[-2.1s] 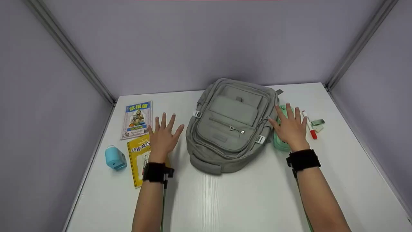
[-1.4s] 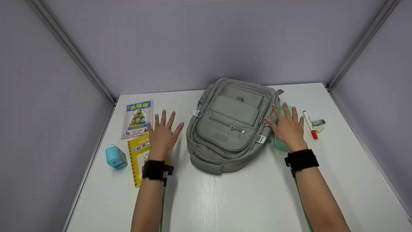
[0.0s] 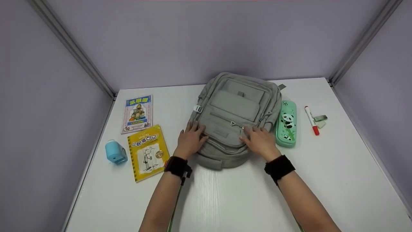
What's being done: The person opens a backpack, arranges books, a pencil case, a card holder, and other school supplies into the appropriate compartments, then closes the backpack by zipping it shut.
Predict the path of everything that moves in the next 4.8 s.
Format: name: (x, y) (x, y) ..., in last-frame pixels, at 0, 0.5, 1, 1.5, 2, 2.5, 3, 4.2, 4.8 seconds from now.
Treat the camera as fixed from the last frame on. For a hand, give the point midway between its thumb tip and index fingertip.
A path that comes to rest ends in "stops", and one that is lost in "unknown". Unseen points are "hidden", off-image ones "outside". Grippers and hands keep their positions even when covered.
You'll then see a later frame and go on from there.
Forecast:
gray backpack: hidden (230, 124) (221, 127) (216, 126) stops

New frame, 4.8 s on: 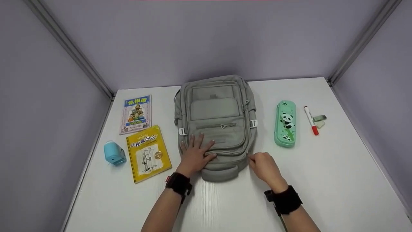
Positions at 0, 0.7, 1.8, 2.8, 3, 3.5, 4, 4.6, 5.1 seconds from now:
right hand: (249, 160) (232, 172) (220, 171) (226, 161) (226, 161) (227, 160) (228, 156) (230, 154) (232, 155)

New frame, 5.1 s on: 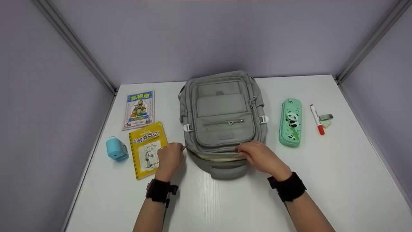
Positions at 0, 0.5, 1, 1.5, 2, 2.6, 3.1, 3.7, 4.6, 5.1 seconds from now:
left hand: (182, 149) (183, 147) (177, 141) (179, 132) (180, 125) (180, 121) (211, 139) (209, 139) (194, 103) (192, 96)
right hand: (236, 154) (227, 157) (229, 150) (230, 147) (230, 149) (230, 149) (232, 145) (233, 144) (241, 112) (232, 108)

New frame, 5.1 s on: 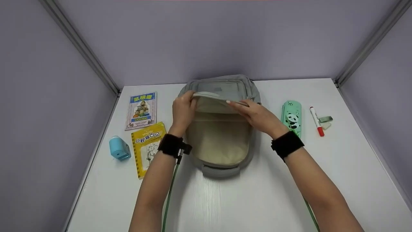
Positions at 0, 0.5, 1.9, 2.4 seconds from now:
left hand: (195, 96) (195, 93) (165, 135) (168, 145)
right hand: (233, 108) (234, 101) (243, 84) (242, 84)

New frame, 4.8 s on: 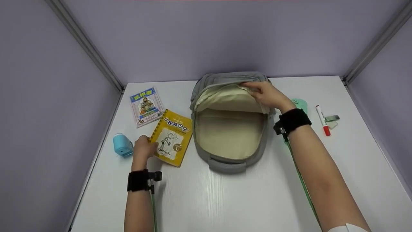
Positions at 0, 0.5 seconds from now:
yellow cartoon diary book: (171, 137) (167, 127)
left hand: (153, 143) (152, 128)

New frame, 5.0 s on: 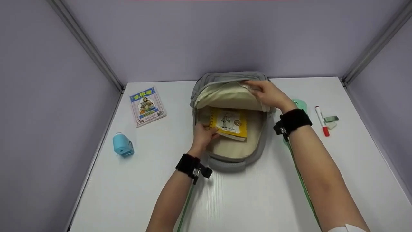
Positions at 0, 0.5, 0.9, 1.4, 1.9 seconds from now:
yellow cartoon diary book: (229, 121) (237, 121) (236, 121) (235, 121) (236, 125)
left hand: (213, 126) (220, 134) (227, 141) (228, 143) (225, 157)

